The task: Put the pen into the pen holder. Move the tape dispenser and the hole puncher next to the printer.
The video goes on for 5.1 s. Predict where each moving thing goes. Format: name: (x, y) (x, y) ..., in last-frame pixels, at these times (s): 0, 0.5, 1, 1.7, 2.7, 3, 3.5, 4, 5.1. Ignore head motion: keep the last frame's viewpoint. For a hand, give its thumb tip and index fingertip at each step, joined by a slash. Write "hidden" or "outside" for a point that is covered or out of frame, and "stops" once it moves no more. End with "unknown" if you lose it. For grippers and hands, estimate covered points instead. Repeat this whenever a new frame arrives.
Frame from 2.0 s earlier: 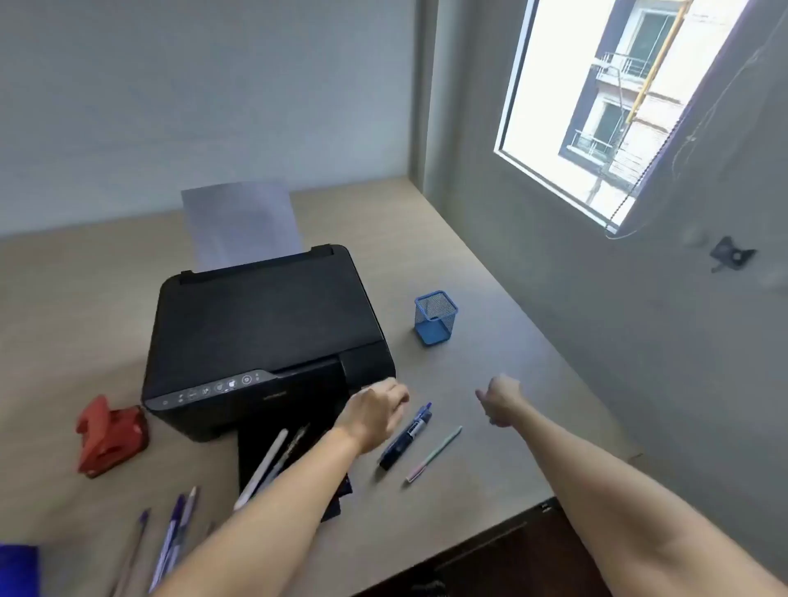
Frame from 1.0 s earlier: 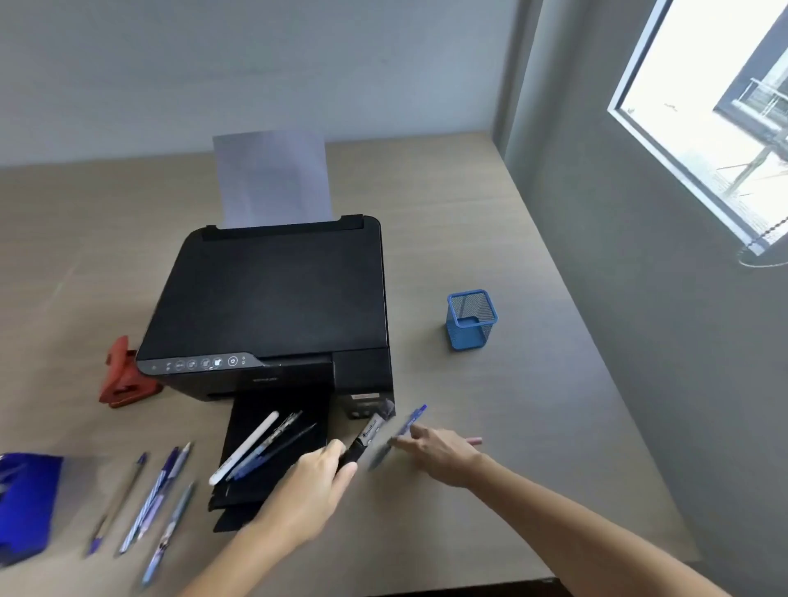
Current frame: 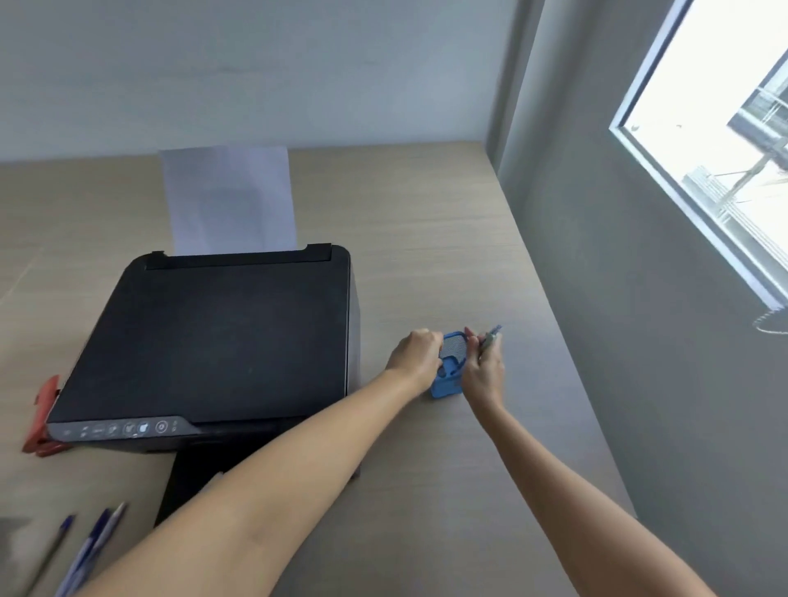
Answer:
green and pink pencil: (457, 398) (469, 350) stops
white pen: (179, 519) (179, 519) (184, 503) (225, 504) (430, 323) (433, 332) (437, 348) stops
patterned clear pen: (195, 522) (195, 522) (195, 522) (225, 512) (434, 320) hidden hidden hidden hidden
dark blue pen: (198, 536) (198, 536) (191, 538) (298, 518) (462, 349) hidden hidden hidden hidden
tan pen with blue cap: (48, 556) (48, 556) (48, 556) (48, 556) (48, 556) (48, 556) (56, 554) (64, 552) outside
blue and white pen: (84, 551) (84, 551) (84, 551) (84, 551) (84, 551) (84, 551) (84, 551) (84, 551) outside
lilac and light blue pens: (102, 542) (102, 542) (102, 542) (102, 542) (102, 542) (102, 542) (102, 542) outside (102, 558)
left hand: (433, 360)/(433, 353) (267, 478)/(273, 476) (162, 512)/(165, 500) (204, 516)/(198, 526) (443, 329)/(444, 326) (436, 325)/(428, 315) (92, 420)/(101, 423) (27, 578)/(31, 567) outside
right hand: (473, 337)/(471, 344) (457, 397)/(462, 383) (235, 527)/(227, 502) (329, 522)/(327, 528) (467, 353)/(470, 350) (472, 333)/(470, 335) (204, 334)/(197, 337) (69, 588)/(60, 590) (95, 548)/(98, 536)

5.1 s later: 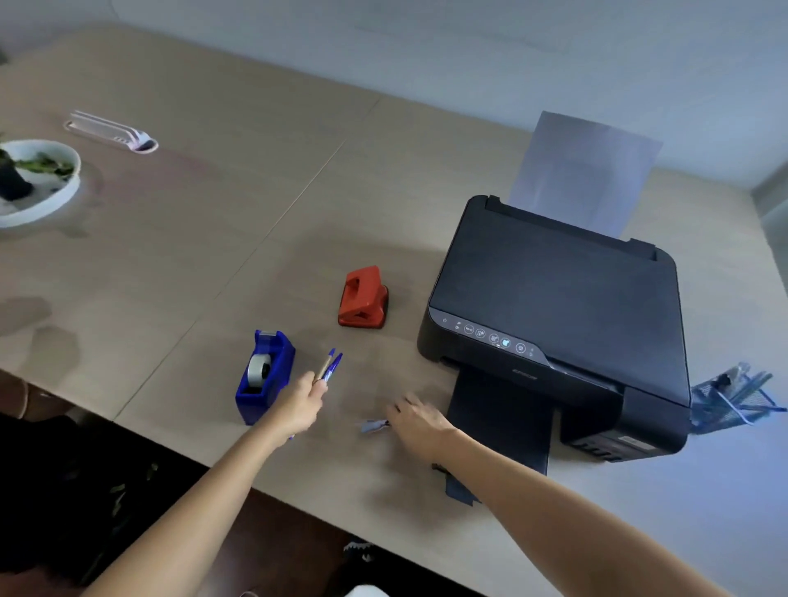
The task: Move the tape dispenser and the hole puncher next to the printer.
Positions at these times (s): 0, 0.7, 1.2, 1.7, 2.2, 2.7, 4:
tan pen with blue cap: (321, 370) (694, 361) hidden hidden hidden hidden hidden
blue and white pen: (326, 375) (721, 374) hidden hidden hidden hidden hidden
lilac and light blue pens: (382, 425) outside (777, 390) hidden hidden hidden hidden
blue mesh pen holder: (723, 404) (723, 404) (723, 404) (723, 404) (723, 404) (730, 400) (715, 368)
left hand: (321, 382)/(318, 396) (725, 372)/(724, 372) (763, 389)/(758, 390) (775, 390)/(769, 392) (716, 359)/(712, 355) (727, 391)/(733, 384) (516, 285)/(506, 274)
right hand: (405, 417)/(398, 408) outside outside outside outside/(783, 332) (765, 404)/(734, 390) (598, 244)/(577, 235)

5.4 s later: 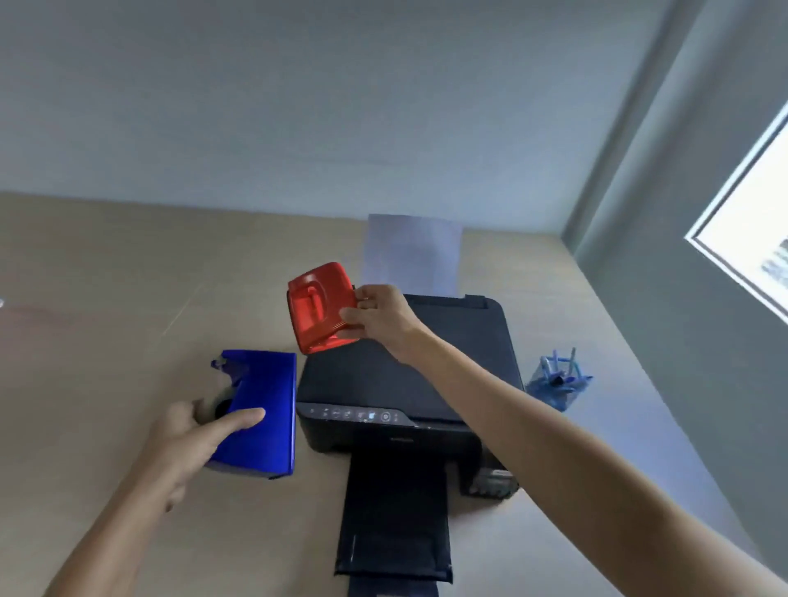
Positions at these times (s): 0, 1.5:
blue tape dispenser: (252, 411) (575, 442)
red hole puncher: (324, 308) (601, 438)
left hand: (262, 416)/(247, 417) (590, 447)/(563, 438)
right hand: (343, 317)/(342, 306) (624, 449)/(620, 448)

